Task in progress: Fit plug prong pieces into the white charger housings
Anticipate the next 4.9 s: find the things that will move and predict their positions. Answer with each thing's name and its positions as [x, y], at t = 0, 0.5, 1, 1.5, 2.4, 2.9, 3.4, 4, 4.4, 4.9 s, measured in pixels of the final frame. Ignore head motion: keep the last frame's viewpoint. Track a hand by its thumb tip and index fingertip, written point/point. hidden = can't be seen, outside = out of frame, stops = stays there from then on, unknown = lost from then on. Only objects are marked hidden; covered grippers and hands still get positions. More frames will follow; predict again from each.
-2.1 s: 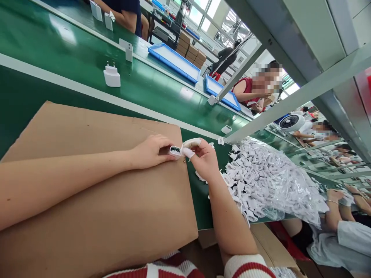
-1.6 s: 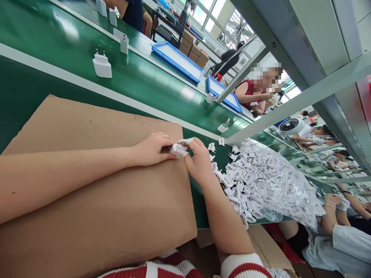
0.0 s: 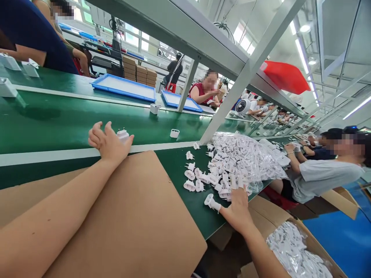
white charger housing: [123, 137] [113, 140] [101, 145] stops
white plug prong piece: [122, 132] [111, 135] [98, 138] stops
white charger housing: [174, 134] [174, 134] [174, 134] [174, 134] [157, 159] [154, 183] [153, 184] [156, 182] [155, 178] [129, 138]
white plug prong piece: hidden hidden hidden [184, 154] [149, 188] [162, 171] [162, 174] [162, 175] [159, 173] [128, 133]
left hand: [135, 136]/[112, 124] [135, 142]/[131, 130] [136, 143]/[137, 136] [141, 142]/[139, 137] [155, 161]/[148, 156] [161, 188]/[155, 183] [161, 189]/[157, 185] [161, 189]/[157, 187] [162, 188]/[157, 185] [140, 142]/[133, 142]
right hand: [215, 199]/[227, 179] [207, 177]/[208, 171] [197, 159]/[193, 150] [192, 156]/[187, 151] [168, 190]/[160, 188] [160, 176]/[159, 165] [163, 179]/[153, 174] [167, 180]/[158, 184] [164, 180]/[154, 177] [180, 169]/[168, 160]

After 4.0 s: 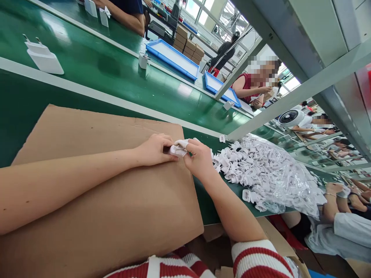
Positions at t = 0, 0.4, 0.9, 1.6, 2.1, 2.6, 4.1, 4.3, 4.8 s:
white charger housing: [175, 151] [186, 151] [174, 103] [113, 70] stops
white plug prong piece: [179, 149] [176, 146] [162, 99] [142, 94] stops
white plug prong piece: hidden hidden [196, 141] [180, 158] [180, 152] [182, 153] [184, 146] [185, 143] [181, 158]
left hand: [179, 159]/[175, 155] [181, 158]/[176, 154] [172, 109]/[166, 107] [176, 150]/[179, 152] [174, 158]/[177, 154] [178, 155]/[178, 152] [177, 143]/[177, 144] [175, 140]/[177, 137] [182, 131]/[179, 123]
right hand: [187, 153]/[178, 153] [184, 152]/[176, 145] [200, 149]/[192, 137] [176, 159]/[178, 152] [178, 152]/[176, 146] [179, 155]/[180, 148] [182, 144]/[181, 141] [182, 143]/[183, 139] [180, 162]/[178, 148]

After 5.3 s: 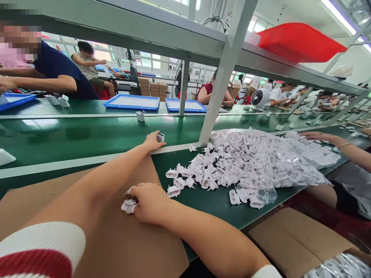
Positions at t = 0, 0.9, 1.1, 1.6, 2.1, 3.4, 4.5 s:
white charger housing: [161, 137] [112, 204] [114, 203] [109, 205] [108, 204] [90, 218] [34, 244]
white plug prong piece: [129, 205] hidden outside [42, 226] [63, 218] [45, 234] hidden
left hand: [165, 137]/[162, 134] [141, 202]/[139, 184] [140, 200]/[141, 191] [140, 200]/[140, 195] [140, 201]/[140, 196] [139, 202]/[141, 192] [122, 190]/[133, 184]
right hand: [134, 208]/[127, 200] [140, 180]/[144, 170] [136, 184]/[140, 174] [144, 193]/[132, 188] [151, 190]/[137, 190] [150, 191]/[143, 196] [130, 207]/[126, 177]

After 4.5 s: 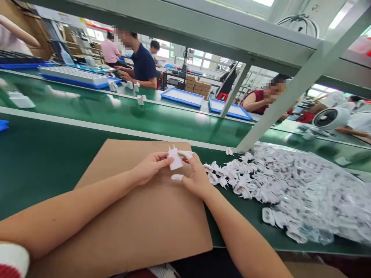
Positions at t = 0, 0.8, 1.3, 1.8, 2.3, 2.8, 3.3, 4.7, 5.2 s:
white charger housing: [176, 161] [167, 145] [172, 164] [169, 126] [171, 115] stops
white plug prong piece: [173, 151] [166, 135] [171, 152] [170, 122] [172, 109] [172, 109] [172, 109] hidden hidden
white plug prong piece: hidden hidden hidden hidden [200, 160] [189, 157] [195, 155] [188, 159] [182, 168]
left hand: [176, 159]/[180, 159] [173, 173]/[177, 152] [174, 162]/[172, 151] [169, 132]/[167, 123] [179, 139]/[174, 125] [188, 161]/[191, 158] [188, 160]/[190, 158] [179, 147]/[182, 140] [188, 135]/[186, 130]
right hand: [176, 175]/[180, 151] [181, 172]/[183, 152] [180, 171]/[178, 153] [189, 173]/[201, 159] [204, 162]/[201, 156] [191, 160]/[190, 157] [195, 158]/[195, 154] [188, 163]/[187, 160] [186, 169]/[182, 157]

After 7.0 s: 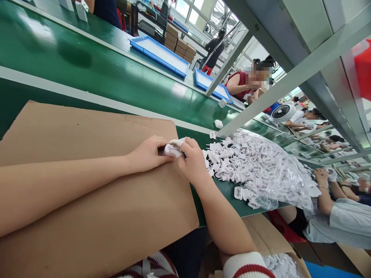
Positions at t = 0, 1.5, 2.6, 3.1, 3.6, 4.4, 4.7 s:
white charger housing: [170, 151] [175, 99] hidden hidden hidden [96, 73] [96, 73]
white plug prong piece: [175, 149] [166, 92] hidden hidden hidden [90, 62] [90, 62]
white charger housing: [219, 124] [219, 124] [219, 124] [219, 124] [219, 124] [183, 100] [185, 104]
white plug prong piece: hidden [190, 148] [171, 148] [170, 149] [169, 149] [168, 154] [166, 155]
left hand: [176, 158]/[170, 154] [170, 107]/[160, 100] unknown
right hand: [180, 151]/[171, 145] [191, 152]/[188, 143] [175, 146]/[169, 149] [176, 147]/[169, 148] [175, 148]/[168, 148] [175, 157]/[167, 152] [174, 158]/[168, 156]

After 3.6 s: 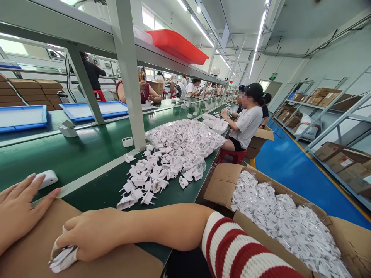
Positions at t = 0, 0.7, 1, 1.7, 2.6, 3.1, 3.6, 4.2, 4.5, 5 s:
white charger housing: [46, 179] [15, 199] [15, 205] [56, 251] [62, 253] [63, 253] [60, 259] [64, 260] stops
white plug prong piece: [63, 259] [67, 266] [64, 271] [75, 226] [63, 250] [72, 237] [55, 256] [58, 259] stops
left hand: [57, 193]/[41, 170] [36, 195]/[5, 207] [36, 194]/[6, 203] [73, 251]/[65, 237] [74, 257]/[76, 241] [76, 258]/[69, 235] [73, 265]/[74, 248] [82, 262]/[73, 267] [82, 263]/[68, 272] [82, 263]/[68, 274]
right hand: [73, 246]/[59, 260] [82, 255]/[65, 264] [81, 258]/[70, 267] [60, 237]/[66, 227] [74, 244]/[48, 244] [60, 242]/[62, 221] [50, 261]/[49, 250] [78, 248]/[62, 263] [79, 247]/[72, 261] [78, 248]/[51, 264]

